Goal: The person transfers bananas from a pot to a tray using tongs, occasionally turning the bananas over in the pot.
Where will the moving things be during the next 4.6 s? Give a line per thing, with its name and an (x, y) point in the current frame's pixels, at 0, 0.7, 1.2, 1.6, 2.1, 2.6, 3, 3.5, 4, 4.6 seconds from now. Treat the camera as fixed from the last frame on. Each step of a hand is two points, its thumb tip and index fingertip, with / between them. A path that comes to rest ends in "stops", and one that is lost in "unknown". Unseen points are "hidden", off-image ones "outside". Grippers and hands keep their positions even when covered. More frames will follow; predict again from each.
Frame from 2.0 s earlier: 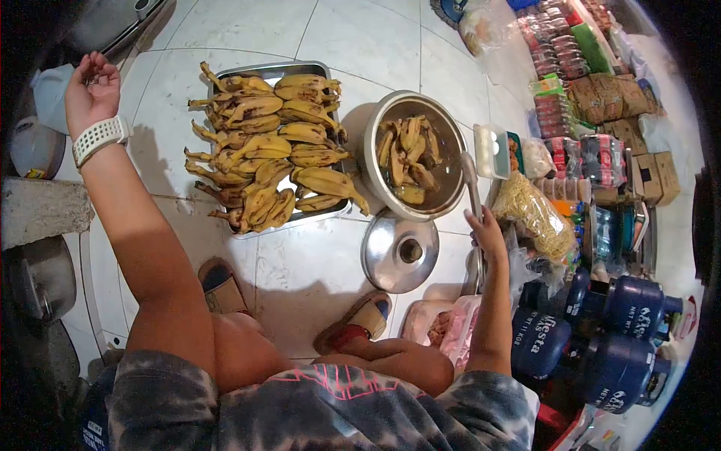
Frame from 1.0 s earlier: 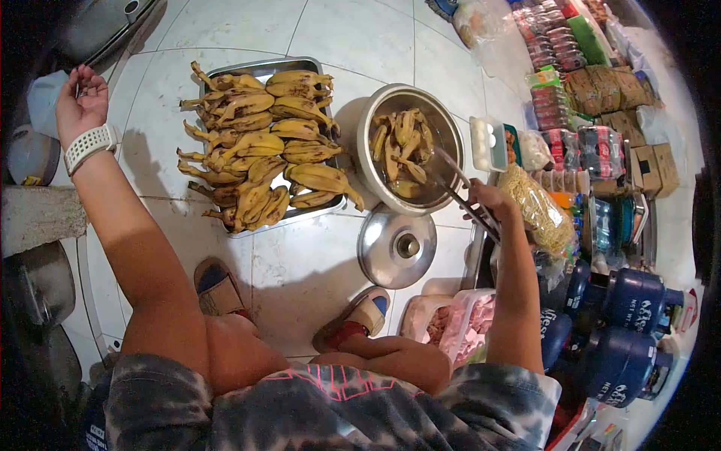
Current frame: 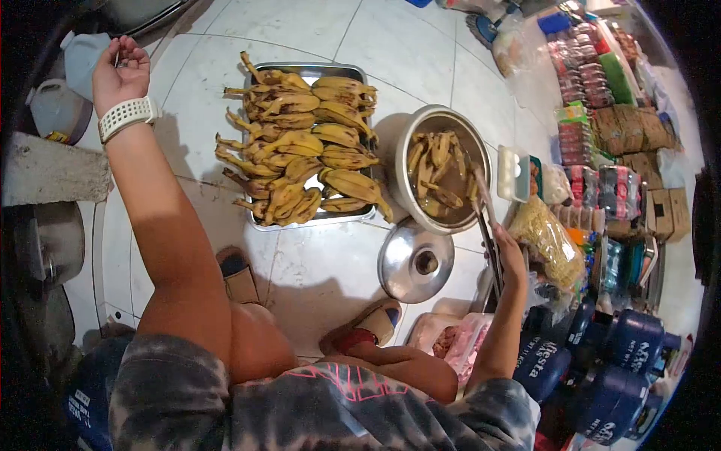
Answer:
metal tongs: (487, 223) (341, 211) (368, 206) (488, 213) (458, 185) (462, 179) (475, 186) (460, 187) (472, 207) (482, 197)
boiled yellow banana: (472, 184) (337, 132) (341, 124) stops
brown-spotted boiled banana: hidden hidden hidden hidden hidden hidden hidden hidden (450, 185) (476, 157)
left hand: (115, 45)/(118, 42) (131, 50)/(133, 48) (124, 61)/(125, 59) (134, 46)/(136, 45) (150, 32)/(152, 31) (150, 31)/(153, 31) (145, 39)/(146, 38) (170, 32)/(172, 30) (153, 34)/(154, 32) (158, 31)/(157, 29)
right hand: (498, 227)/(489, 224) (350, 189)/(343, 187) (357, 211)/(357, 194) (488, 229)/(488, 213) (464, 196)/(463, 192) (476, 201)/(476, 202) (489, 201)/(487, 205) (459, 185)/(463, 182) (469, 191)/(462, 200) (489, 217)/(489, 211)

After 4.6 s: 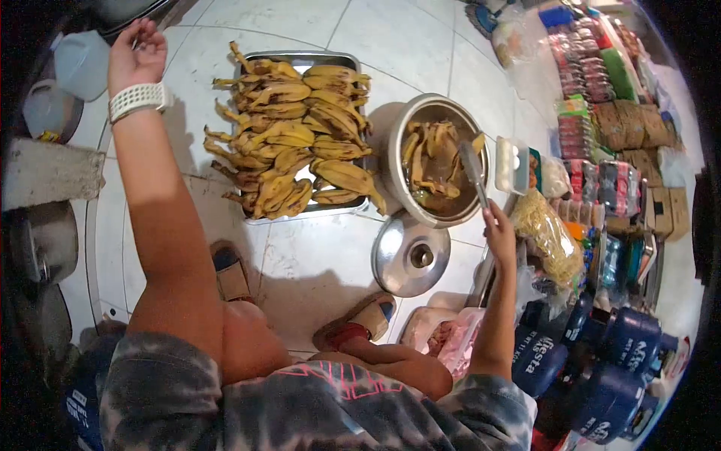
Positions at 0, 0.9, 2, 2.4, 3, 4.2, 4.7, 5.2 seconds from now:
metal tongs: (479, 189) (403, 130) (361, 205) (319, 197) (470, 199) (494, 200) (460, 209) (375, 213)
brown-spotted boiled banana: (473, 148) (338, 136) stops
plump boiled banana: hidden hidden hidden hidden hidden (478, 144) (432, 135) (335, 159)
left hand: (140, 25)/(139, 24) (123, 43)/(124, 41) (130, 40)/(130, 39) (134, 37)/(133, 36) (134, 38)/(137, 39) (147, 24)/(150, 21) (145, 29)/(145, 27) (149, 30)/(149, 27)
right hand: (486, 211)/(487, 205) (394, 129)/(395, 129) (378, 219)/(375, 207) (326, 212)/(329, 202) (464, 222)/(473, 191) (498, 195)/(490, 192) (470, 209)/(466, 200) (372, 208)/(373, 203)

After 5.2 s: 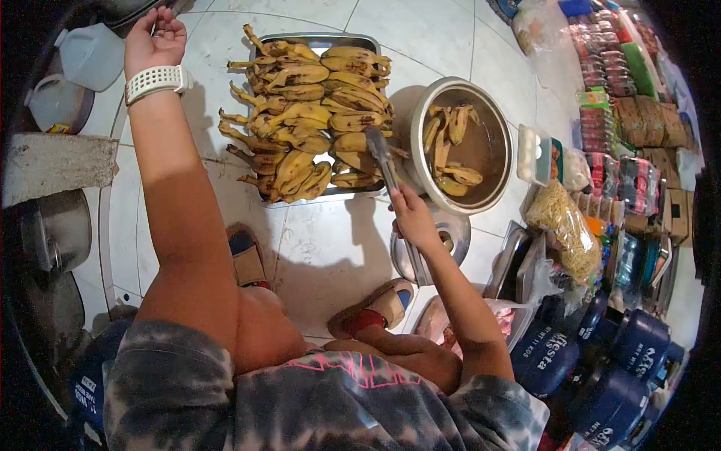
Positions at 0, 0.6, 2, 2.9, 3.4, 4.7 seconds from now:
metal tongs: (397, 197) (435, 232) (475, 160) (477, 178) (414, 210) (458, 170)
curved boiled banana: hidden hidden (453, 134) (464, 128) (379, 155) (316, 163)
left hand: (156, 15)/(156, 12) (161, 10)/(163, 9) (178, 6)/(179, 6) (147, 20)/(148, 19) (152, 23)/(152, 21) (152, 23)/(153, 22)
right hand: (393, 192)/(394, 188) (442, 262)/(438, 242) (480, 180)/(485, 163) (482, 197)/(491, 185) (423, 228)/(421, 217) (458, 204)/(472, 174)

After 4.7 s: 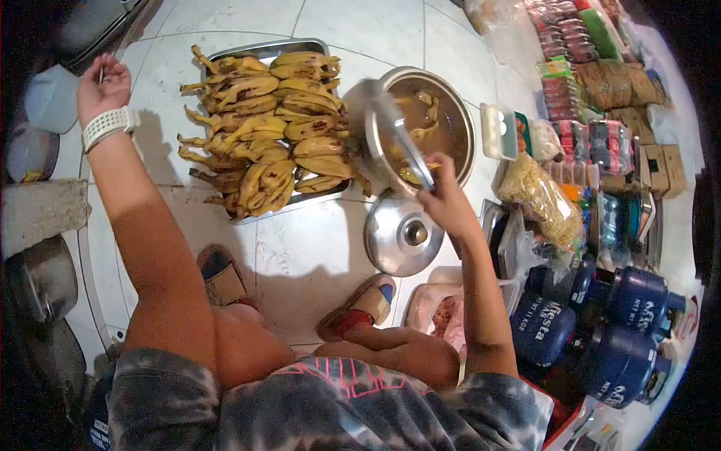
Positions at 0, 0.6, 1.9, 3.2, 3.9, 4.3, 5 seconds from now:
metal tongs: (415, 160) (428, 177) (416, 110) (318, 41) (462, 123) (463, 188) (459, 141)
small boiled banana: hidden (409, 124) (381, 58) (292, 68) (302, 63) stops
left hand: (101, 62)/(101, 61) (107, 55)/(108, 53) (91, 78)/(92, 75) (80, 111)/(82, 108) (94, 76)/(96, 75) (127, 43)/(129, 40) (119, 56)/(122, 53)
right hand: (419, 194)/(430, 162) (418, 170)/(420, 160) (438, 134)/(436, 116) (318, 38)/(319, 35) (461, 140)/(470, 129) (462, 199)/(463, 183) (468, 160)/(471, 159)

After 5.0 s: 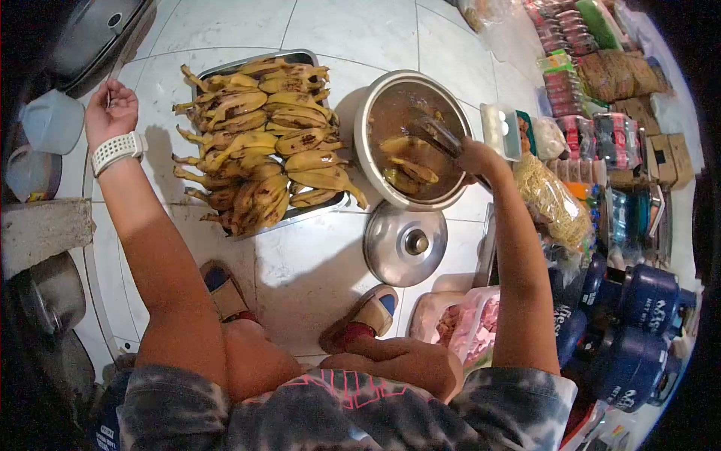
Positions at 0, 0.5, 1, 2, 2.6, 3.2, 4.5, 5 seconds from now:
metal tongs: (453, 147) (449, 133) (432, 133) (435, 160) (275, 64) (277, 66) (428, 185) (414, 164)
glossy boiled banana: (433, 122) (433, 122) (427, 120) (397, 96) (240, 54) (252, 72) (245, 76) (245, 76)
left hand: (105, 86)/(107, 83) (96, 96)/(99, 94) (78, 105)/(81, 104) (67, 124)/(68, 122) (63, 149)/(65, 147) (67, 153)/(67, 150) (110, 90)/(113, 89) (87, 113)/(88, 112)
right hand: (463, 166)/(467, 165) (458, 147)/(461, 150) (430, 139)/(435, 139) (445, 157)/(435, 153) (295, 77)/(289, 70) (292, 66)/(285, 64) (427, 183)/(425, 187) (421, 157)/(412, 161)

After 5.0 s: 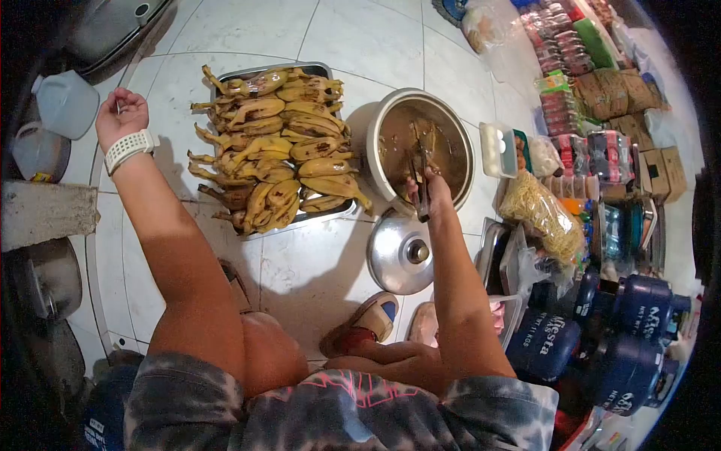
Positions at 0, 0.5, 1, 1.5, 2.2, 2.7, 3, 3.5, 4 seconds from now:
metal tongs: (420, 175) (446, 170) (341, 127) (307, 155) (460, 173) (449, 162) (452, 171) (451, 195) (458, 191)
dark boiled banana: (421, 138) (446, 116) (302, 109) (258, 134) (265, 135) stops
long-stemmed boiled banana: hidden hidden hidden (430, 141) (430, 141) (430, 141) (437, 138) (440, 145) (453, 133)
left hand: (114, 94)/(115, 94) (102, 103)/(104, 102) (103, 104)/(106, 102) (104, 109)/(106, 107) (109, 106)/(109, 105) (113, 99)/(114, 99) (114, 99)/(116, 97) (120, 93)/(120, 93) (114, 100)/(116, 97)
right hand: (427, 169)/(419, 172) (447, 187)/(454, 176) (368, 155)/(358, 137) (334, 173)/(319, 161) (459, 186)/(465, 179) (448, 177)/(453, 171) (454, 191)/(457, 181) (457, 218)/(460, 205) (462, 214)/(468, 202)

